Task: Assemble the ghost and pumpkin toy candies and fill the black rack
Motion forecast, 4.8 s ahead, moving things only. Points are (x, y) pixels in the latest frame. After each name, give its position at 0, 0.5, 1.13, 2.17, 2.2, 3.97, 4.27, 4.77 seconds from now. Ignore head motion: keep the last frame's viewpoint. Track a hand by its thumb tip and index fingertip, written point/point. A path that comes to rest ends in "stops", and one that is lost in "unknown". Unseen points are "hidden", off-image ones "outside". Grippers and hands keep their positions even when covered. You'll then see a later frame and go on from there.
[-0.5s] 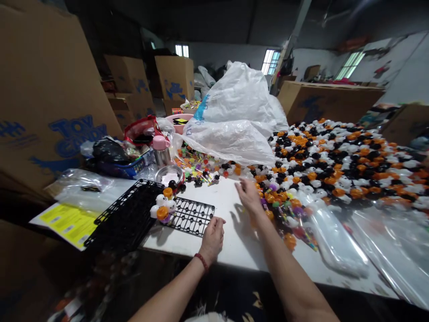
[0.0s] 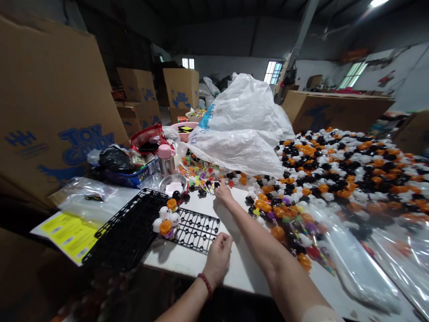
black-headed toy candy: (217, 185) (228, 192) (239, 238) (227, 177) (225, 178) (279, 260) (283, 276) (282, 284)
red-capped candy tube: hidden hidden (229, 228) hidden hidden (255, 248) (256, 265) (262, 272)
white ghost head: hidden hidden hidden hidden hidden (237, 242) (244, 259) (247, 263)
left hand: (232, 237)/(230, 245) (233, 237)/(230, 244) (232, 237)/(233, 233) (235, 242)/(235, 244) (235, 242)/(235, 244) (244, 245)/(241, 237) (245, 253)/(247, 253) (250, 258)/(250, 259)
right hand: (219, 189)/(219, 182) (227, 197)/(227, 195) (232, 241)/(232, 238) (223, 183)/(227, 182) (223, 185)/(226, 184) (263, 256)/(255, 249) (265, 272)/(261, 263) (268, 279)/(264, 271)

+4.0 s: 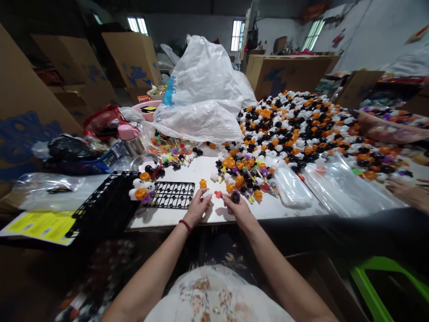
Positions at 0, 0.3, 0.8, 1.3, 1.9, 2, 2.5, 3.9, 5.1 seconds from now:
black-headed toy candy: (235, 197) (235, 203) (234, 208) (232, 208) (250, 169) (247, 172) hidden hidden hidden
red-capped candy tube: (219, 194) (218, 202) (221, 205) (221, 207) hidden hidden hidden hidden hidden
white ghost head: (206, 194) (210, 202) (212, 204) (215, 207) hidden hidden hidden hidden hidden
orange pumpkin head: (203, 184) (203, 184) (203, 184) (203, 184) (203, 182) (203, 182) (205, 193) (209, 201) hidden
black-capped candy tube: hidden hidden hidden hidden hidden hidden (220, 192) (216, 200) hidden
left hand: (210, 194)/(209, 191) (209, 197)/(213, 198) (213, 200)/(215, 202) (215, 201)/(215, 209) (211, 184)/(205, 181) (211, 183)/(205, 180) (207, 192)/(206, 191) (213, 191)/(210, 202) (216, 188)/(218, 180)
right hand: (223, 196)/(220, 196) (223, 204)/(222, 201) (225, 207)/(223, 205) (221, 208)/(222, 210) (242, 170)/(247, 162) (238, 172)/(244, 164) (218, 198)/(218, 188) (217, 204)/(218, 202) (210, 175)/(207, 171)

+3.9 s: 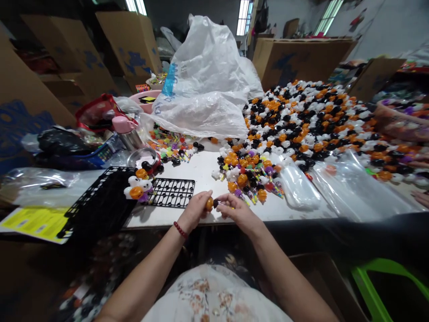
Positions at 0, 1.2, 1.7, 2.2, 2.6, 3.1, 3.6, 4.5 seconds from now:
white ghost head: hidden hidden hidden hidden (188, 199) (198, 205) hidden hidden
white-capped candy tube: hidden hidden hidden (193, 165) (202, 199) (207, 204) (205, 210) hidden
left hand: (213, 193)/(210, 204) (217, 187)/(219, 179) unknown
right hand: (218, 207)/(219, 205) (211, 174)/(208, 170) (186, 160)/(184, 158) (192, 166)/(193, 166) (203, 201)/(202, 195) (210, 207)/(208, 206) (202, 212)/(203, 216) (171, 165)/(170, 157)

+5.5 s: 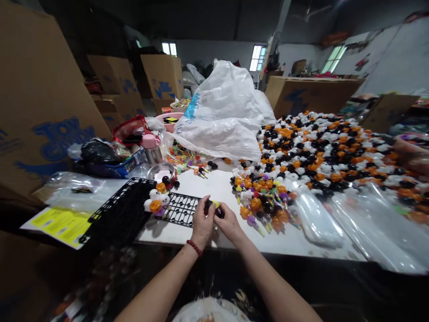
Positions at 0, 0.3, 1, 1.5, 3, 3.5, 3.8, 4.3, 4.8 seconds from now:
yellow-capped candy tube: (216, 205) (226, 208) (244, 207) (238, 213) (230, 216) (252, 187) (250, 194) (226, 210) (217, 199)
black toy head: (208, 207) (211, 211) (221, 223) (219, 218) (220, 225) hidden hidden hidden hidden
black-capped candy tube: (220, 212) (225, 215) (228, 218) (231, 219) (227, 228) hidden hidden hidden hidden
left hand: (213, 204)/(210, 197) (218, 209)/(221, 203) (230, 224)/(227, 218) (216, 216)/(216, 218) (217, 213)/(217, 226) (214, 201)/(216, 208) (204, 176)/(201, 172) (211, 183)/(210, 183) (216, 173)/(218, 170)
right hand: (212, 213)/(212, 208) (217, 219)/(220, 212) (229, 206)/(229, 202) (233, 225)/(233, 226) (228, 229)/(232, 229) (248, 196)/(247, 199) (248, 201)/(245, 204) (229, 212)/(223, 210) (223, 205)/(219, 201)

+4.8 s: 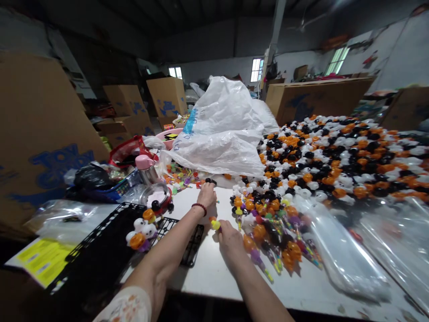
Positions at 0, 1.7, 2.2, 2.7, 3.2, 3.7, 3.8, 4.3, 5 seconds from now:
yellow-capped candy tube: (215, 224) hidden hidden (227, 219) (218, 227) (216, 235) (216, 236) (220, 221) (221, 219)
black toy head: (212, 182) (203, 221) (208, 222) (215, 211) hidden hidden hidden hidden hidden
left hand: (214, 193)/(217, 188) (201, 207)/(204, 218) (207, 210)/(207, 225) (209, 199)/(211, 201) (214, 208)/(216, 205) (195, 185)/(191, 183) (192, 183)/(187, 180) (200, 191)/(197, 187) (204, 207)/(205, 217)

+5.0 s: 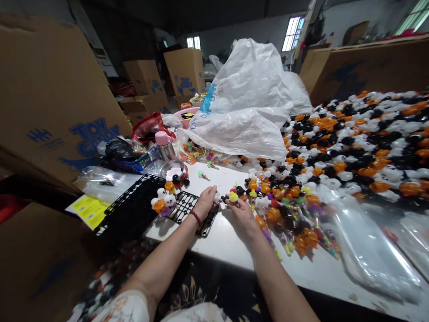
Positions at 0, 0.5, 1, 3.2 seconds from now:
left hand: (217, 185)/(217, 194) (221, 189)/(220, 201) (224, 181)/(222, 188) (224, 187)/(221, 183)

